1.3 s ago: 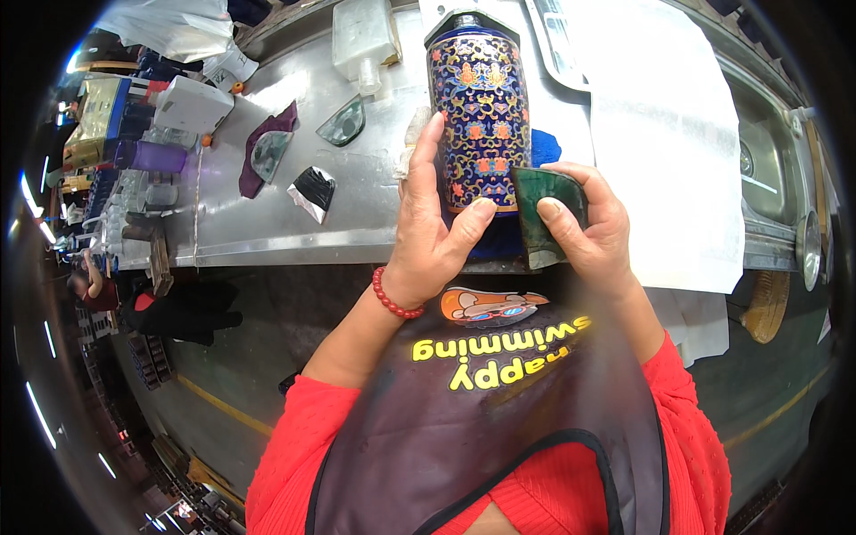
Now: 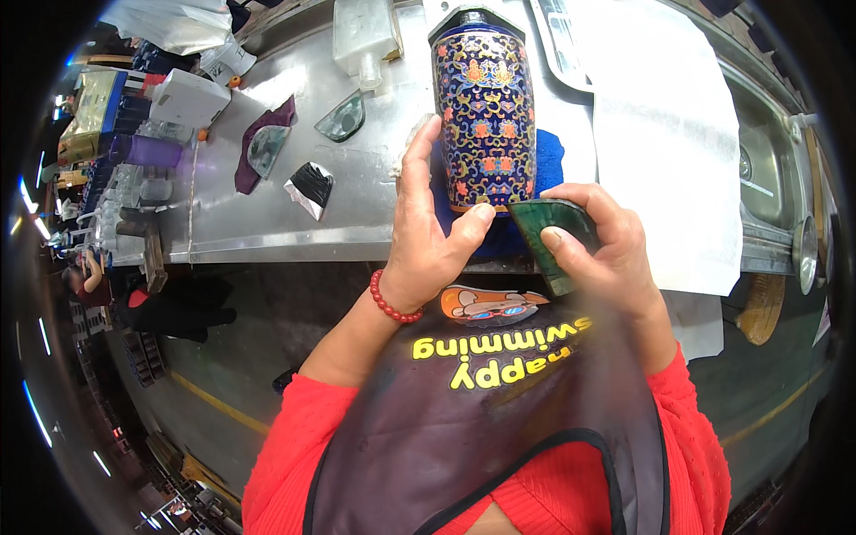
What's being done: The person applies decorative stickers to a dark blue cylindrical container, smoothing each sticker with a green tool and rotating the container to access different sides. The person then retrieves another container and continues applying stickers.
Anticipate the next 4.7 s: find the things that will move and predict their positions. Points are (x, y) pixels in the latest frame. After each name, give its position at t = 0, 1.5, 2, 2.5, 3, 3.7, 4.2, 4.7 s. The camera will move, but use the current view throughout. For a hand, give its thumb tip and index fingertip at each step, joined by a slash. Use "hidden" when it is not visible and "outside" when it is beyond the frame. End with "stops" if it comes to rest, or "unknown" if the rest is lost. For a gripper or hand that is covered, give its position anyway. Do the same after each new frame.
green scraper: (551, 241) hidden (551, 238) (552, 234) (561, 172) (487, 130) (527, 88) (492, 199)
left hand: (484, 208)/(431, 121) (478, 201)/(432, 114) (480, 201)/(430, 111) (483, 202)/(424, 112) (496, 222)/(429, 130) (507, 217)/(438, 122) stops

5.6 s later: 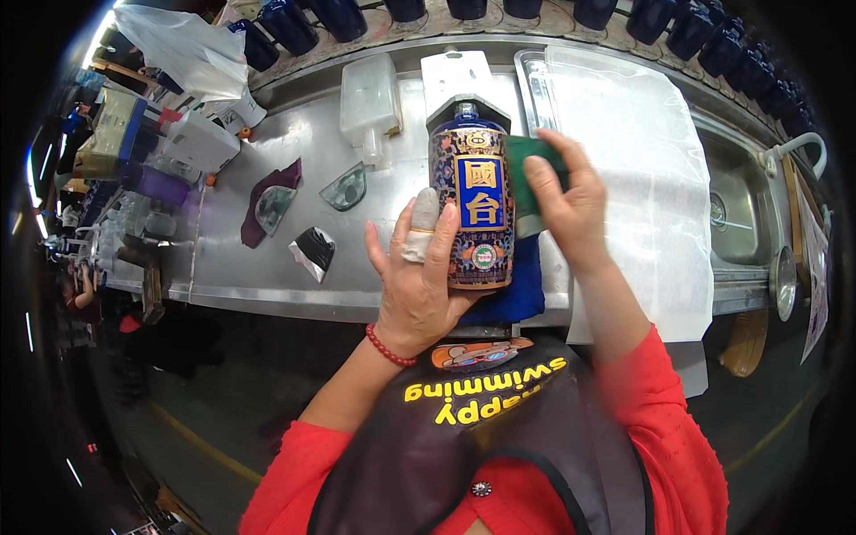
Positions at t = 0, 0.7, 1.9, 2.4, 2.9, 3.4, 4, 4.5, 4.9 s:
green scraper: (532, 178) (515, 242) (514, 187) (531, 236) (483, 129) (549, 203) (549, 192) (552, 186) (557, 165)
left hand: (493, 285)/(448, 206) (487, 288)/(435, 204) (478, 293)/(435, 224) (483, 312)/(477, 267) (484, 287)/(433, 211) (484, 299)/(432, 207) (468, 206)/(455, 140) (472, 205)/(458, 140) (447, 194)/(428, 132)
right hand: (527, 165)/(528, 137) (518, 231)/(523, 201) (516, 187)/(513, 163) (521, 228)/(524, 211) (480, 140)/(474, 123) (544, 212)/(547, 193) (549, 202)/(547, 182) (549, 195)/(549, 177) (556, 173)/(554, 145)

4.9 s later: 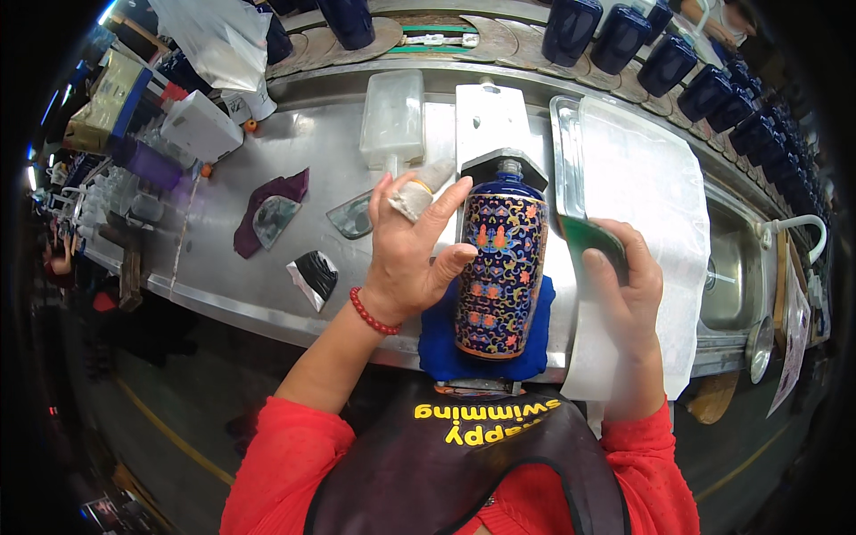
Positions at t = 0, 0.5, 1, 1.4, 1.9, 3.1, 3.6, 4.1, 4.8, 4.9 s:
left hand: (482, 259)/(467, 182) (501, 280)/(488, 197) (507, 282)/(489, 196) (508, 286)/(489, 198) (510, 280)/(487, 200) (525, 318)/(502, 203) (494, 273)/(485, 197) (507, 276)/(494, 202) (536, 298)/(525, 196) (516, 282)/(504, 187)
right hand: (586, 251)/(591, 222) (552, 244)/(516, 201) (552, 244)/(517, 201) (554, 240)/(515, 195) (554, 234)/(513, 195) (557, 252)/(529, 199) (559, 253)/(530, 198) (557, 255)/(529, 198) (563, 259)/(546, 193) (562, 262)/(552, 196)

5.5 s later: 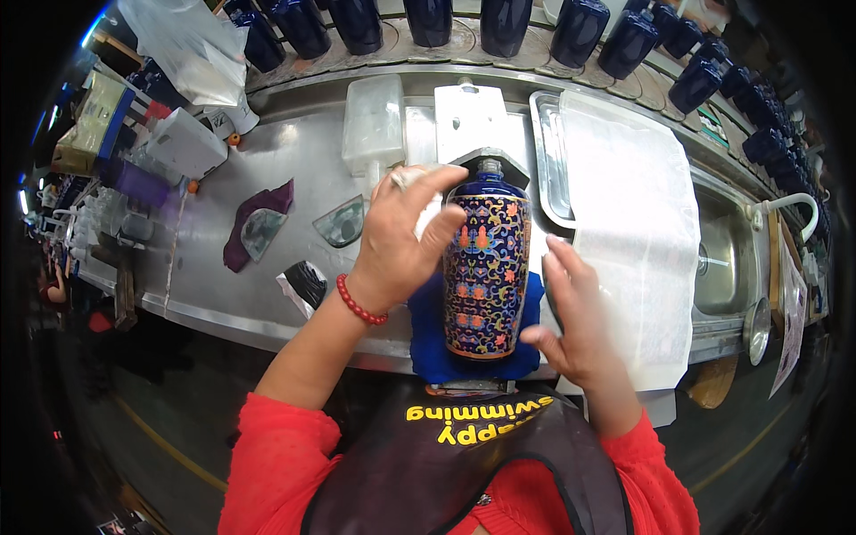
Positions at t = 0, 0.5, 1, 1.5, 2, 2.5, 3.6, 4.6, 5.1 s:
dark blue bottle with floral decals: (486, 267) (477, 291) (451, 332) (445, 361) (432, 340) (433, 333) (289, 494) (238, 422) (260, 423)
green scraper: hidden (542, 335) hidden hidden hidden (507, 398) (393, 449) hidden hidden
left hand: (463, 212)/(460, 173) (470, 160)/(485, 200) (420, 253)/(420, 235) (373, 297)/(382, 272) (343, 273)/(360, 255) (339, 263)/(355, 250) (233, 487)/(224, 469) (240, 412)/(236, 414) (257, 419)/(255, 426)
right hand: (515, 329)/(541, 254) (512, 353)/(539, 320) (524, 338)/(531, 303) (516, 360)/(526, 319) (525, 373)/(533, 353) (509, 403)/(494, 357) (400, 456)/(361, 428) (264, 327)/(237, 327) (276, 321)/(247, 315)

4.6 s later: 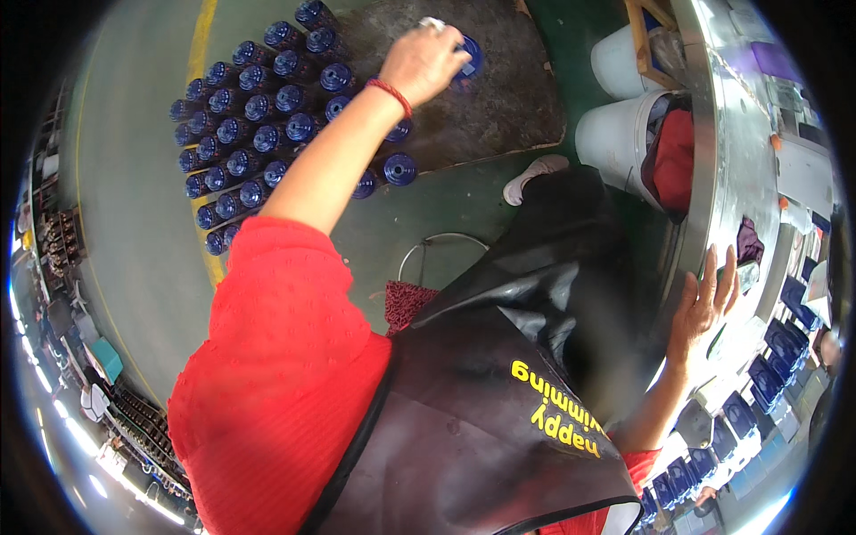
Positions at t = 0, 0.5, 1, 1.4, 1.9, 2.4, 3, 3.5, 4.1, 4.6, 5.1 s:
dark blue bottle with floral decals: (461, 59) (378, 43) (372, 55) (379, 54) hidden hidden hidden hidden hidden hidden hidden
green scraper: hidden hidden hidden hidden (707, 448) hidden hidden (649, 450) (587, 461) (538, 465) (545, 464)
plain dark blue bottle: hidden hidden hidden hidden hidden (745, 390) (729, 472) (660, 443) (676, 440) stops
white cover paper sheet: (622, 438) (622, 438) (622, 438) (622, 438) (622, 438) (622, 438) (622, 438) (622, 438) (622, 438) (594, 415) (596, 417)
left hand: (466, 54)/(455, 41) (377, 35)/(361, 33) (371, 50)/(352, 49) (435, 121)/(428, 105) (644, 327)/(661, 324) (684, 311)/(702, 304) (693, 385)/(724, 375) (684, 452)/(684, 430) (664, 465)/(682, 459) (577, 457)/(585, 463) (576, 460)/(587, 463)
right hand: (700, 274)/(714, 243) (695, 281)/(713, 249) (691, 280)/(712, 250) (691, 263)/(706, 232) (709, 441)/(719, 436) (762, 402)/(758, 408) (736, 486)/(740, 482) (690, 452)/(686, 425) (592, 471)/(602, 474) (558, 463)/(558, 455) (563, 460)/(564, 455)

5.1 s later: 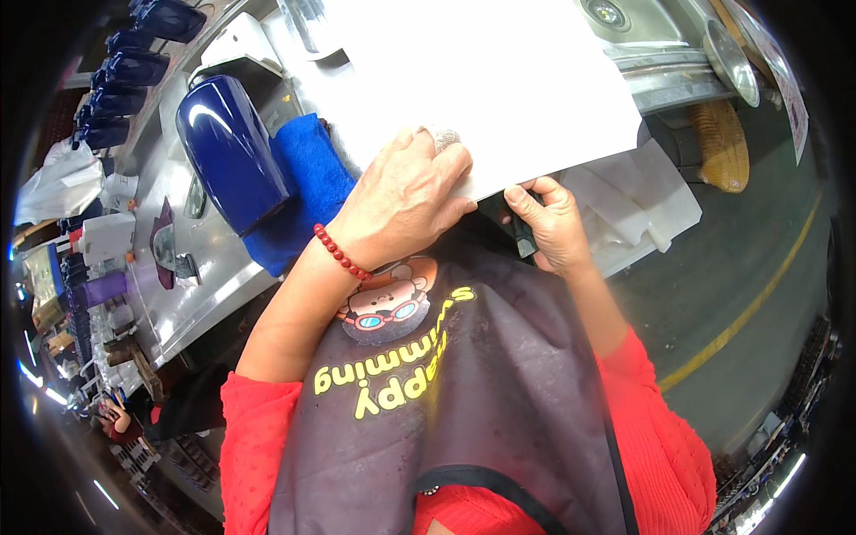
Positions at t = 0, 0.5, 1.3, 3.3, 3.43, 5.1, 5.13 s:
green scraper: (524, 230) (522, 233) hidden (697, 224) (683, 236) hidden hidden
white cover paper sheet: (481, 83) (483, 80) (472, 40) (721, 167) (710, 183) hidden hidden
left hand: (465, 199)/(459, 168) (482, 195)/(471, 165) (463, 88)/(462, 82) (680, 190)/(711, 169) (658, 214)/(686, 194) (288, 233)/(222, 185) (290, 230)/(221, 184)
right hand: (507, 192)/(502, 188) (501, 190)/(496, 191) (499, 199)/(491, 194) (733, 224)/(722, 161) (712, 217)/(699, 195) outside outside

